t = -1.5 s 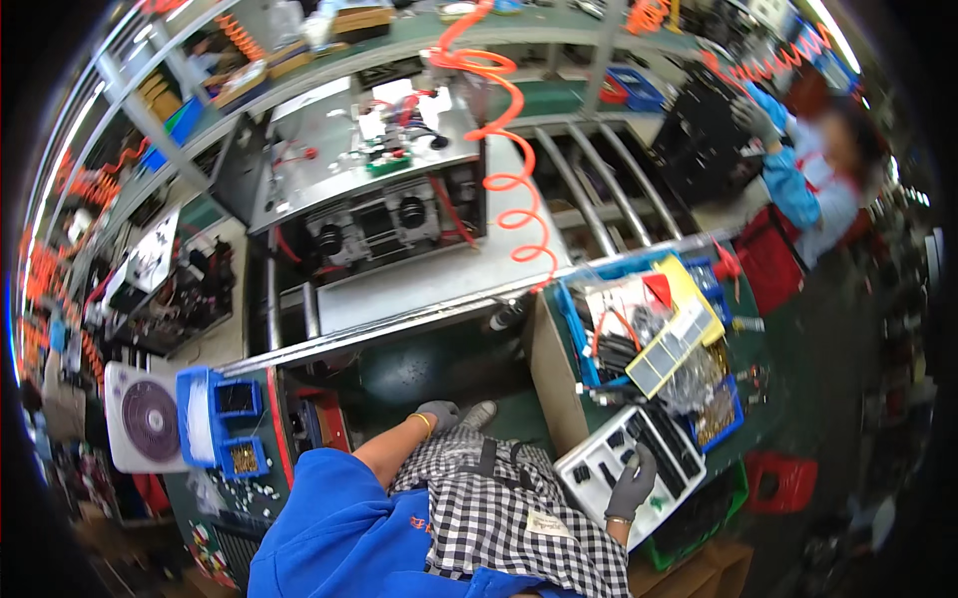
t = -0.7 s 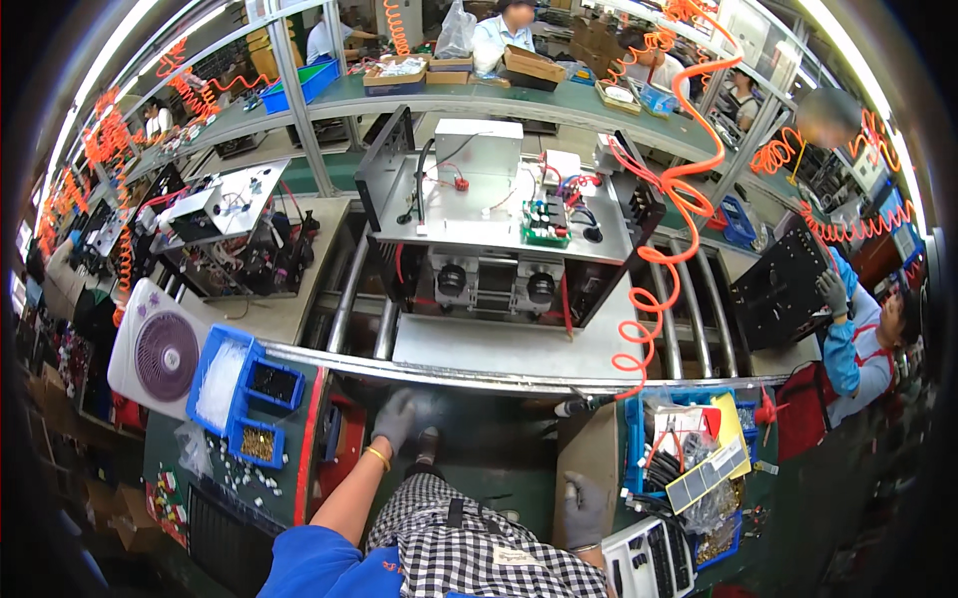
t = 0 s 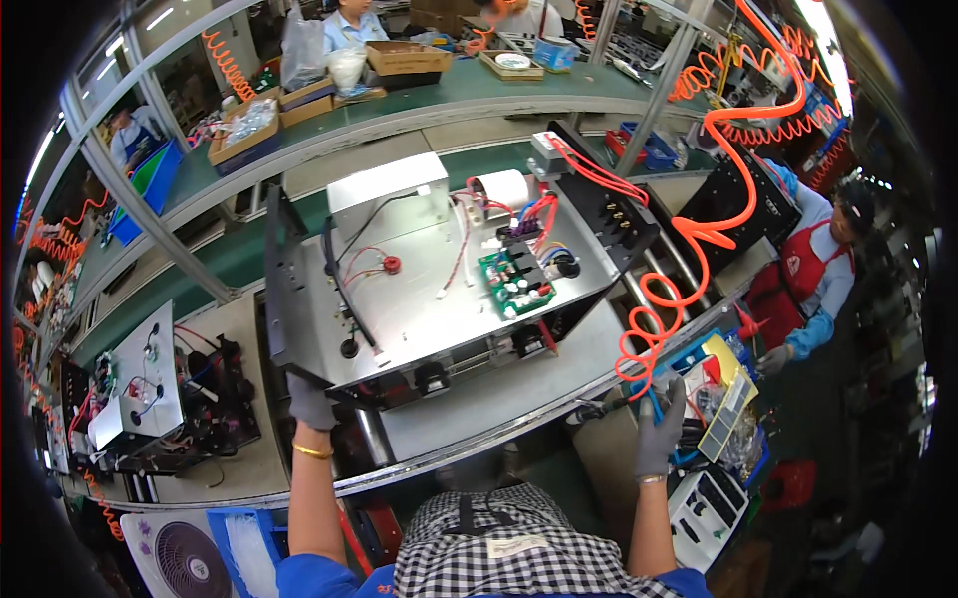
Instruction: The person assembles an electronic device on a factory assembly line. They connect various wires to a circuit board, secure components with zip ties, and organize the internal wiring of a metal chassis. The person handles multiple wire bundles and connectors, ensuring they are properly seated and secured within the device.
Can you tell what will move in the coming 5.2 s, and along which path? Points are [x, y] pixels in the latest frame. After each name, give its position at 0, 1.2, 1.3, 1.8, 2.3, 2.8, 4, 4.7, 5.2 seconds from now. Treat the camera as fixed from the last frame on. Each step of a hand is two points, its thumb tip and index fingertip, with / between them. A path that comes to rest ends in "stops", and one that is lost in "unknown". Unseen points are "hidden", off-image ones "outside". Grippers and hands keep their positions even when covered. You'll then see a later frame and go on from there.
metal chassis with black end panels: [442, 284] [516, 252] [534, 247] [629, 223] [678, 222] [530, 200] stops
open metal chassis with circuit board: [165, 396] [165, 396] [165, 396] [165, 396] [165, 396] [165, 396] [160, 399] [205, 387] [290, 353]
pneumatic screwdriver with orange coiled hose: [659, 306] [683, 325] [671, 313] [680, 308] [699, 323] [687, 262] stops
white pallet board: [501, 392] [548, 367] [558, 359] [655, 316] [667, 335] [620, 380] hidden hidden hidden
beige pallet board: [225, 456] [225, 456] [225, 456] [225, 456] [225, 456] [225, 456] [223, 472] [266, 467] [354, 442]
left hand: [299, 360]/[304, 340] [399, 331]/[389, 313] [422, 321]/[416, 303] [536, 275]/[531, 257] [592, 301]/[577, 282] [237, 431]/[239, 423] [149, 466]/[151, 458] [220, 450]/[226, 446] [179, 480]/[178, 465]
right hand: [642, 402]/[678, 379] [658, 339]/[652, 329] [664, 342]/[658, 331] [691, 355]/[679, 348] [671, 383]/[664, 375] [658, 413]/[649, 411] [158, 425]/[167, 434] [241, 398]/[251, 408] [348, 356]/[358, 363]

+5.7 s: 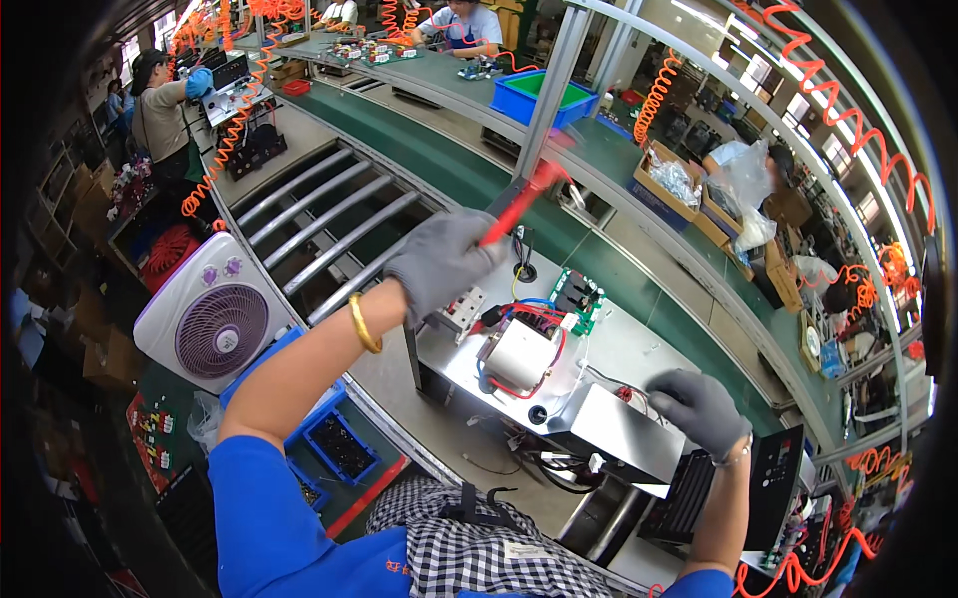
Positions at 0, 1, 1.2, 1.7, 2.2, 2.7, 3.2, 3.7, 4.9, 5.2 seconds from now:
thick red wire pair: [509, 217] [491, 216] [483, 214] [445, 236] [504, 198] stops
thin red wire bundle: hidden hidden hidden [534, 285] [568, 277] [533, 279] [521, 282] [514, 294] [533, 283] [533, 283]
left hand: [496, 256]/[492, 247] [495, 231]/[496, 227] [492, 227]/[501, 229] [451, 210]/[458, 235] [589, 249]/[579, 245] [594, 270]/[570, 267] [584, 270]/[561, 265] [583, 280]/[561, 273] [539, 238]/[540, 232] [553, 251]/[545, 240]
right hand: [655, 397]/[653, 391] [496, 322]/[495, 306] [494, 293]/[493, 283] [516, 266]/[522, 259] [600, 281]/[593, 270] [630, 285]/[627, 269] [644, 301]/[641, 290] [639, 302]/[636, 294] stops

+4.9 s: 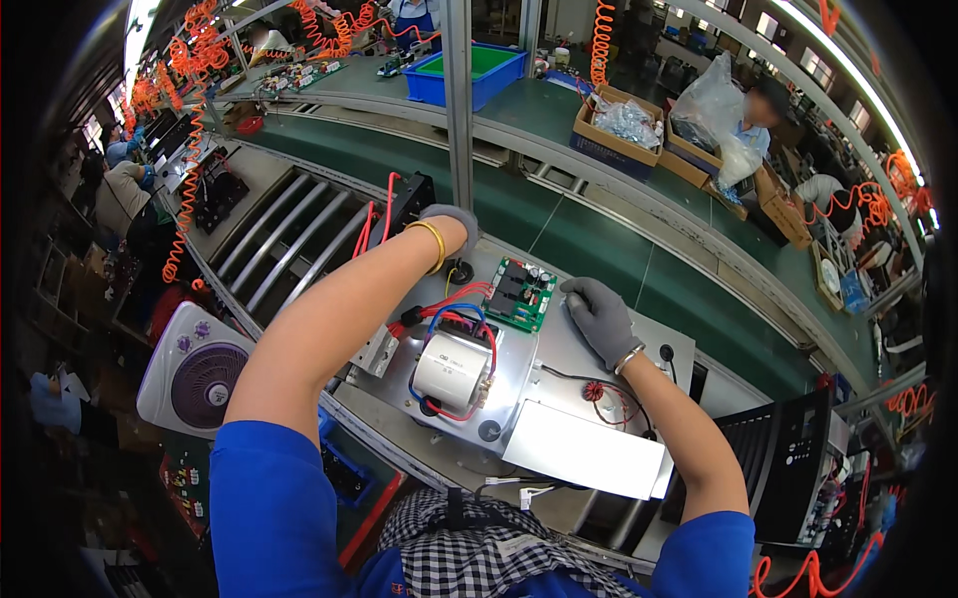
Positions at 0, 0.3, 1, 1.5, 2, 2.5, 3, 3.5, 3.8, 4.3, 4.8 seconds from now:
black cable with small white connector: hidden hidden [529, 190] [505, 164] [490, 232] [491, 276] [484, 272] [489, 272] [496, 272] [497, 278] [560, 301]
left hand: [448, 246]/[453, 236] [470, 254]/[464, 243] [514, 203]/[510, 208] [504, 186]/[502, 189] [473, 249]/[465, 256] [472, 278]/[477, 269] [454, 267]/[460, 258] [465, 267]/[463, 267] [481, 279]/[475, 273] [467, 282]/[478, 278] [480, 285]/[484, 275]
right hand: [574, 298]/[569, 290] [579, 299]/[574, 291] [582, 296]/[577, 287] [575, 297]/[570, 288] [575, 296]/[570, 288] [579, 296]/[572, 288] [580, 295]/[574, 287] [580, 293]/[574, 284] [580, 293]/[574, 284] [585, 289]/[579, 273] [564, 311]/[564, 296]

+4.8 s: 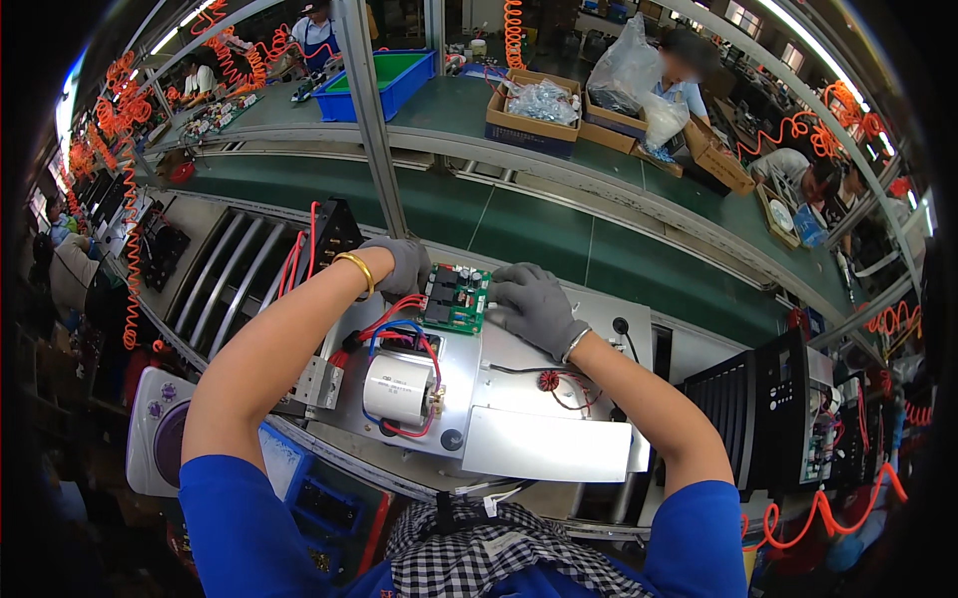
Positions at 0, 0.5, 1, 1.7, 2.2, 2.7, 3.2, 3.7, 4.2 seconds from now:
black cable with small white connector: [488, 305] [506, 314] [499, 302] [482, 297] [491, 303] stops
black wire harness with white connectors: hidden hidden hidden [409, 285] [377, 276] [370, 279] [364, 283] [376, 277] [410, 247]
left hand: [408, 302]/[411, 291] [408, 308]/[411, 293] [391, 299]/[401, 286] [449, 285]/[444, 278] [431, 238]/[427, 232] unknown
right hand: [497, 313]/[495, 298] [525, 319]/[527, 306] [510, 314]/[504, 299] [470, 292]/[470, 294] [479, 296]/[488, 303] [466, 295]/[482, 306] [469, 278]/[476, 278] [373, 267]/[384, 260] [418, 236]/[423, 240]

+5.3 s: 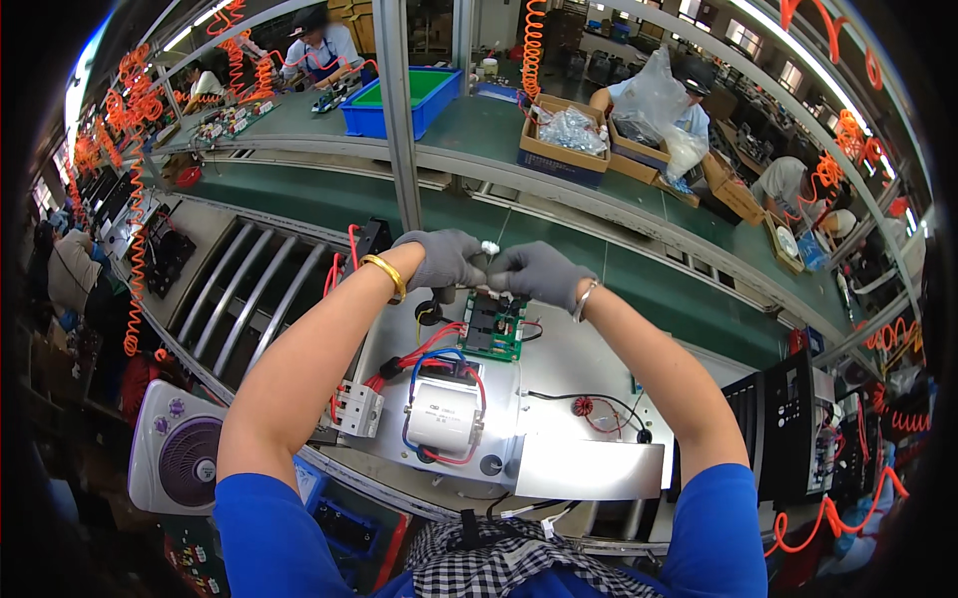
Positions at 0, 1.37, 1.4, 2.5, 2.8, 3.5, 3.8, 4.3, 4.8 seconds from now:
black wire harness with white connectors: [479, 269] [460, 300] [460, 301] [468, 300] [459, 321] [485, 266] [482, 256] [488, 265] [508, 265]
left hand: [479, 281]/[475, 274] [467, 308]/[449, 310] [466, 308]/[449, 310] [470, 306]/[454, 309] [464, 316]/[450, 305] [494, 287]/[478, 281] [481, 270]/[473, 261] [480, 279]/[465, 293] [497, 262]/[493, 261]
right hand: [492, 285]/[493, 282] [551, 289]/[547, 291] [550, 289]/[547, 291] unknown

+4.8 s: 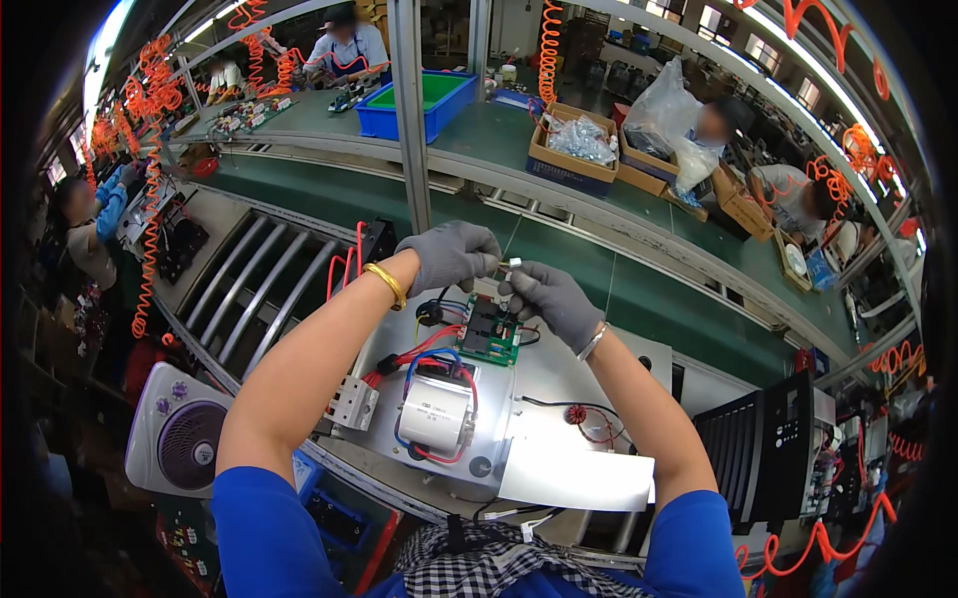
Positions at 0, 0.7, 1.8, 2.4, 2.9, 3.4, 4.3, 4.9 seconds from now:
black wire harness with white connectors: [503, 268] [490, 269] [457, 306] [465, 301] [463, 303] [465, 305] hidden hidden
left hand: [492, 263]/[488, 263] [496, 255]/[489, 258] [467, 292]/[450, 300] [461, 290]/[451, 292] [470, 293]/[456, 297] [477, 297]/[462, 302] [505, 289]/[508, 284] [538, 283]/[543, 276]
right hand: [516, 273]/[503, 277] [498, 284]/[485, 275] [534, 286]/[521, 280] [543, 284]/[530, 277] [543, 283]/[529, 277] [541, 284]/[528, 278] [626, 341]/[620, 328] outside/[684, 595]

